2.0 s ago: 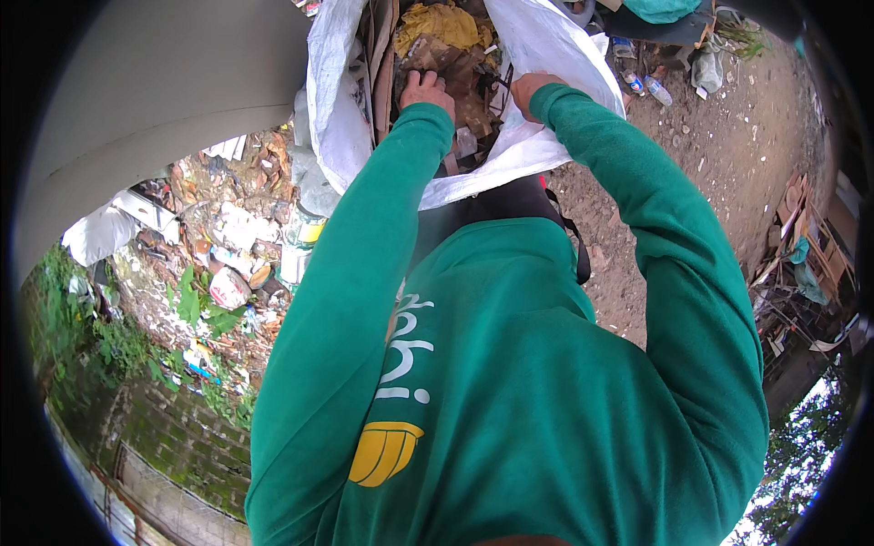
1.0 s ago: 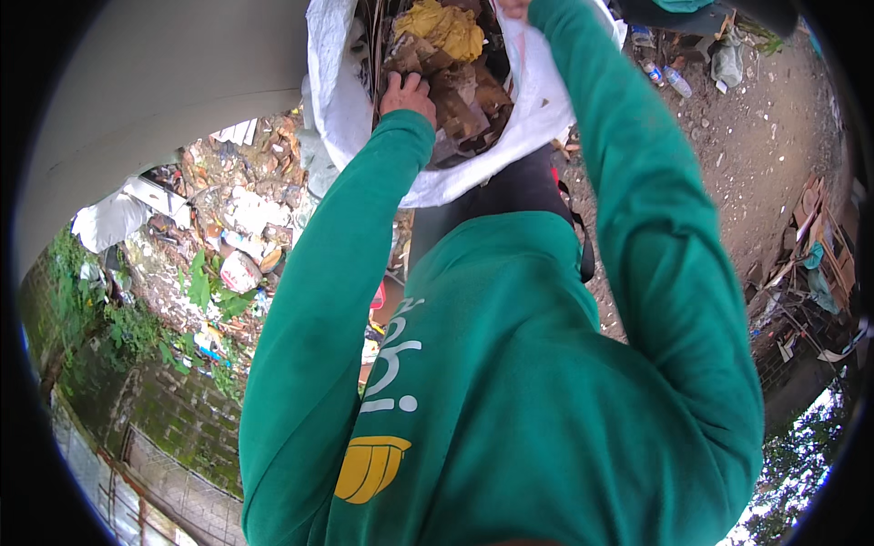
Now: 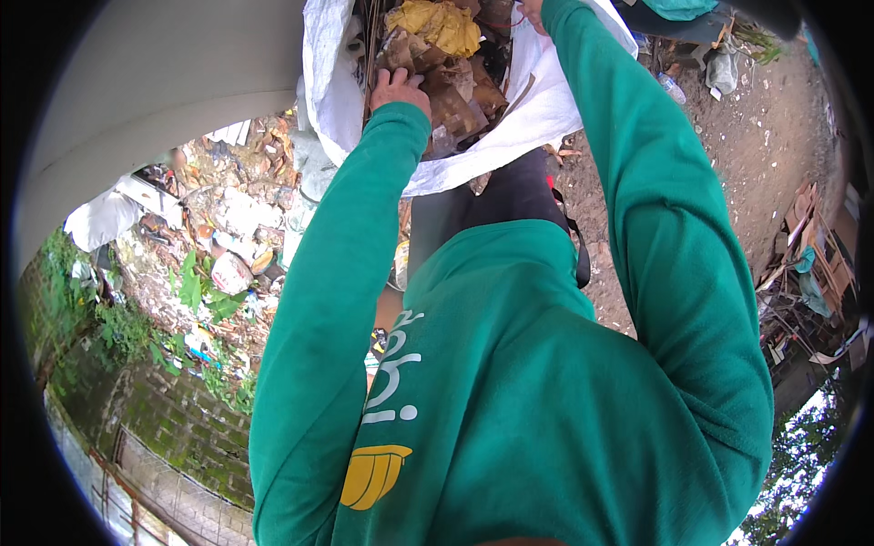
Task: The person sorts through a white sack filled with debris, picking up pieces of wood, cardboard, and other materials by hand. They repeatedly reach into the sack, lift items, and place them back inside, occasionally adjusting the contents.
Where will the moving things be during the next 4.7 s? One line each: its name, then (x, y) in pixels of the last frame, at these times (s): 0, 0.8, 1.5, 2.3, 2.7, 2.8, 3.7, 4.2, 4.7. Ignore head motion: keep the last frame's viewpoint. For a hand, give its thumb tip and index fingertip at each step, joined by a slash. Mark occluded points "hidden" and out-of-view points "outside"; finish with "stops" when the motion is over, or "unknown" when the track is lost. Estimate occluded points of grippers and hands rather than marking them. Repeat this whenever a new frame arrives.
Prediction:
white woven sack: (451, 75) (444, 72) (443, 72) (447, 71) (439, 56) (443, 51) (427, 59) (442, 57) (461, 49)
left hand: (419, 117)/(416, 97) (412, 116)/(408, 99) (416, 117)/(412, 98) (421, 116)/(416, 95) (421, 117)/(410, 96) (429, 116)/(417, 93) (411, 123)/(404, 97) (356, 112)/(366, 86) (394, 112)/(400, 83)
right hand: (528, 20)/(534, 17) (526, 46)/(529, 39) (526, 63)/(532, 59) (520, 57)/(527, 55) (517, 95)/(523, 87) (531, 93)/(536, 83) (488, 15)/(503, 8) (434, 19)/(436, 19) (518, 44)/(528, 48)

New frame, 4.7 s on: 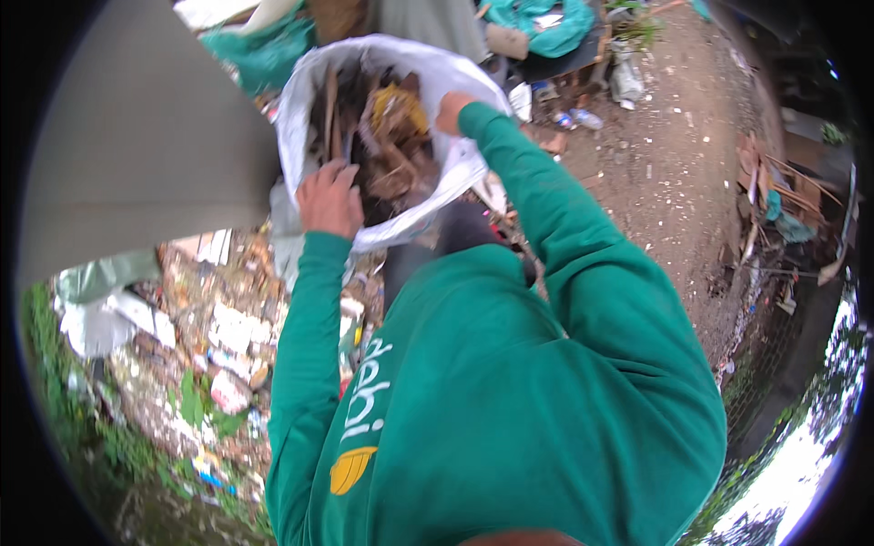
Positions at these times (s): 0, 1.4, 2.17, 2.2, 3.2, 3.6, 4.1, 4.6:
stained brown cardboard piece: (392, 175) (376, 170) (381, 167) (383, 165) (381, 168) (384, 174) (384, 175) (376, 191)
thin red wire: hidden hidden (422, 136) (426, 135) (565, 66) hidden hidden hidden
left hand: (350, 195)/(350, 171) (401, 187)/(397, 164) (399, 199)/(393, 169) (399, 200)/(393, 170) (396, 196)/(389, 167) (395, 199)/(387, 171) (397, 204)/(387, 175) (389, 214)/(379, 185)
right hand: (432, 123)/(442, 124) (394, 119)/(386, 121) (432, 134)/(433, 133) (437, 128)/(439, 128) (588, 67)/(589, 70) (417, 146)/(422, 149) (423, 154)/(425, 155) (425, 163)/(424, 156)

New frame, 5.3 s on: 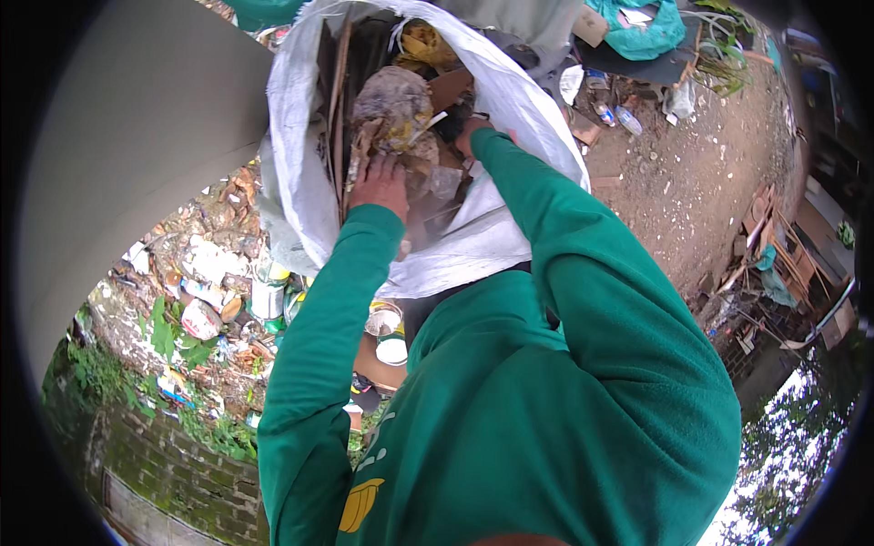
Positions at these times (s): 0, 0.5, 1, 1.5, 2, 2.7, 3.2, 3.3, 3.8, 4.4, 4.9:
white woven sack: (421, 143) (421, 143) (421, 143) (410, 141) (381, 153) (407, 141) (400, 140) (404, 139) (388, 126) (392, 123) (397, 131)
stained brown cardboard piece: (393, 157) (394, 163) (377, 190) (377, 190) (325, 167) (372, 139) (443, 134) (444, 128) (434, 124) (435, 119) (439, 134)
crumpled dirty clear plastic: (393, 101) (393, 101) (393, 101) (393, 101) (351, 77) (373, 70) (389, 80) (378, 72) (382, 71) (390, 76) (371, 102)
left hand: (402, 207)/(396, 168) (409, 211)/(394, 175) (394, 275)/(376, 263) (407, 283)/(408, 291) (345, 286)/(353, 278) (428, 280)/(430, 271) (420, 272)/(426, 260) (418, 275)/(423, 266) (413, 257)/(419, 259) (421, 260)/(415, 249) (435, 254)/(440, 255)
right hand: (462, 150)/(461, 141) (457, 137)/(467, 130) (453, 143)/(451, 135) (446, 139)/(441, 124) (419, 126)/(436, 120) (433, 120)/(445, 114) (457, 119)/(471, 103) (462, 122)/(475, 107) (467, 114)/(476, 98) (449, 123)/(455, 105) (449, 137)/(455, 116)

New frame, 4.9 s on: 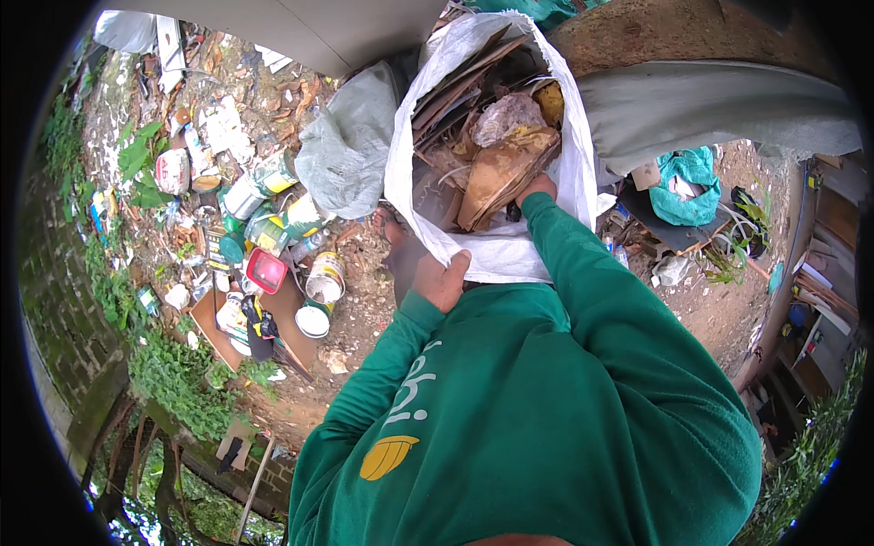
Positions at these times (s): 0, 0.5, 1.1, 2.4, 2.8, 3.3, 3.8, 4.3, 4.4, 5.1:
white woven sack: (492, 150) (476, 149) (470, 141) (491, 121) (492, 128) (487, 147) stops
stained brown cardboard piece: (508, 175) (464, 108) (468, 166) stops
black plastic bag: hidden hidden (511, 120) (570, 190) (495, 154) (518, 162) (520, 154) (517, 146) (504, 146) (520, 98)
broken white laminated board: hidden hidden hidden (683, 29) (540, 68) (556, 88) (523, 81) (239, 132) (181, 171) (219, 300)
crumpled dirty clear plastic: (507, 119) (480, 57) hidden hidden hidden hidden hidden hidden hidden hidden
left hand: (463, 251)/(459, 257) (419, 230)/(422, 237) (419, 211)/(422, 214) (447, 202)/(450, 211) (437, 199)/(435, 213) (509, 98)/(537, 38) (481, 107)/(477, 64) (178, 180)/(172, 151) (133, 232)/(126, 210) (191, 326)/(190, 331)
right hand: (509, 182)/(521, 171) (500, 124)/(522, 130) (546, 65)/(536, 92) (745, 120)/(738, 117) (564, 145)/(580, 140) (572, 167)/(579, 155) (623, 95)/(606, 89) (671, 62)/(654, 55) (648, 42)/(628, 32) (599, 154)/(607, 146)

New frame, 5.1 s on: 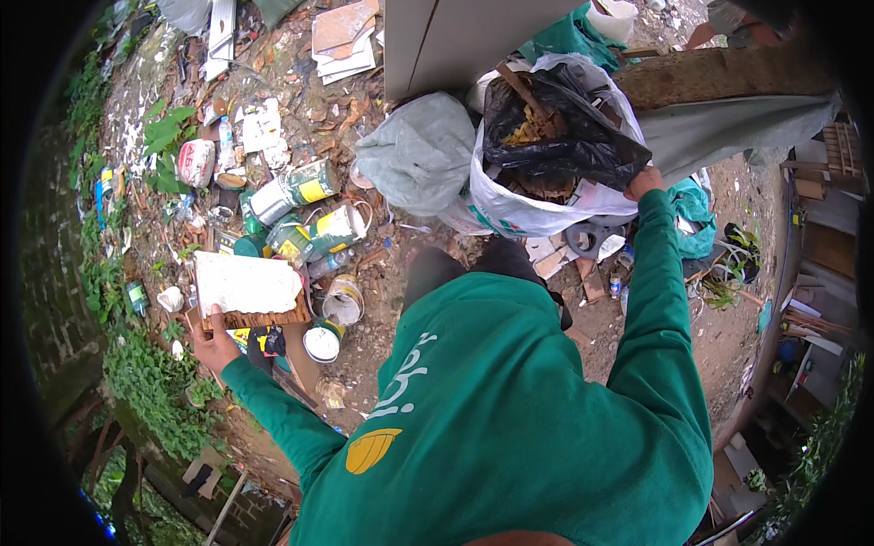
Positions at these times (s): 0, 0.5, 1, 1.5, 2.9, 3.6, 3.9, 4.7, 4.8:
white woven sack: (553, 153) (553, 153) (553, 153) (553, 153) (553, 153) (581, 169) (566, 173) (543, 181) (548, 185)
black plastic bag: (567, 130) (558, 143) (558, 143) (558, 134) (560, 121) (543, 152) (547, 161) (544, 148) (548, 148)
broken white laminated board: (250, 287) (294, 321) hidden hidden hidden hidden hidden hidden hidden
left hand: (212, 307)/(206, 316) (283, 317)/(275, 317) unknown
right hand: (624, 180)/(629, 175) (663, 188)/(669, 186) (670, 227)/(673, 221) (574, 201)/(599, 170) (584, 147)/(586, 159) (589, 261)/(589, 259) (576, 252)/(575, 247) (565, 249)/(563, 244) (573, 257)/(572, 254)

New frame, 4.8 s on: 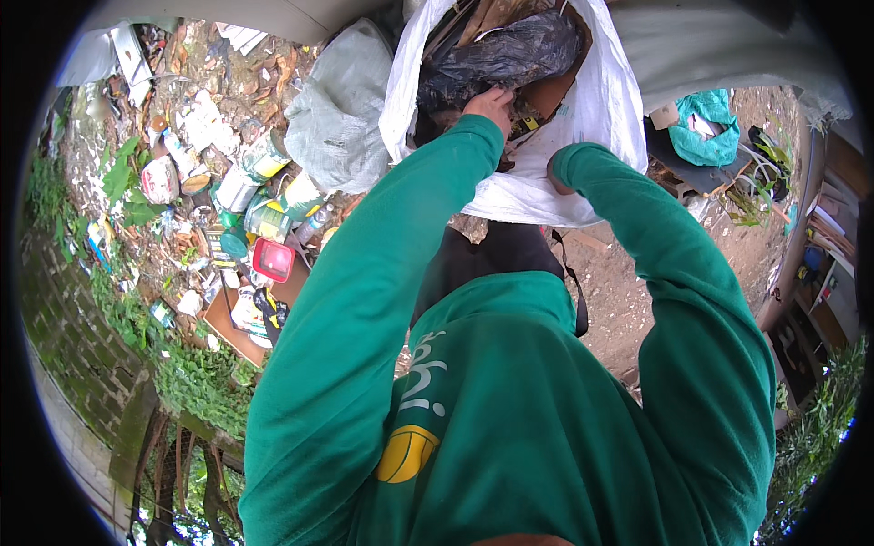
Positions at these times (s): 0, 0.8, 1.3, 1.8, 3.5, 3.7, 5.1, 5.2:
black plastic bag: (505, 57) (511, 72) (516, 70) (506, 63) (510, 62) (509, 77) hidden hidden
black and yellow adhesive can: (527, 120) hidden hidden hidden (561, 121) (582, 115) (227, 173) (199, 195)
left hand: (492, 132)/(493, 124) (497, 139)/(493, 134) (495, 144)/(490, 139) (492, 136)/(488, 131) (483, 151)/(494, 140) (468, 183)/(470, 167) (459, 163)/(460, 157) (455, 158)/(455, 151)
right hand: (567, 180)/(566, 174) (507, 138)/(510, 127) (501, 123)/(535, 118) (502, 142)/(529, 132) (516, 145)/(581, 150) (550, 135)/(631, 147) (202, 198)/(207, 145) (181, 221)/(195, 169)

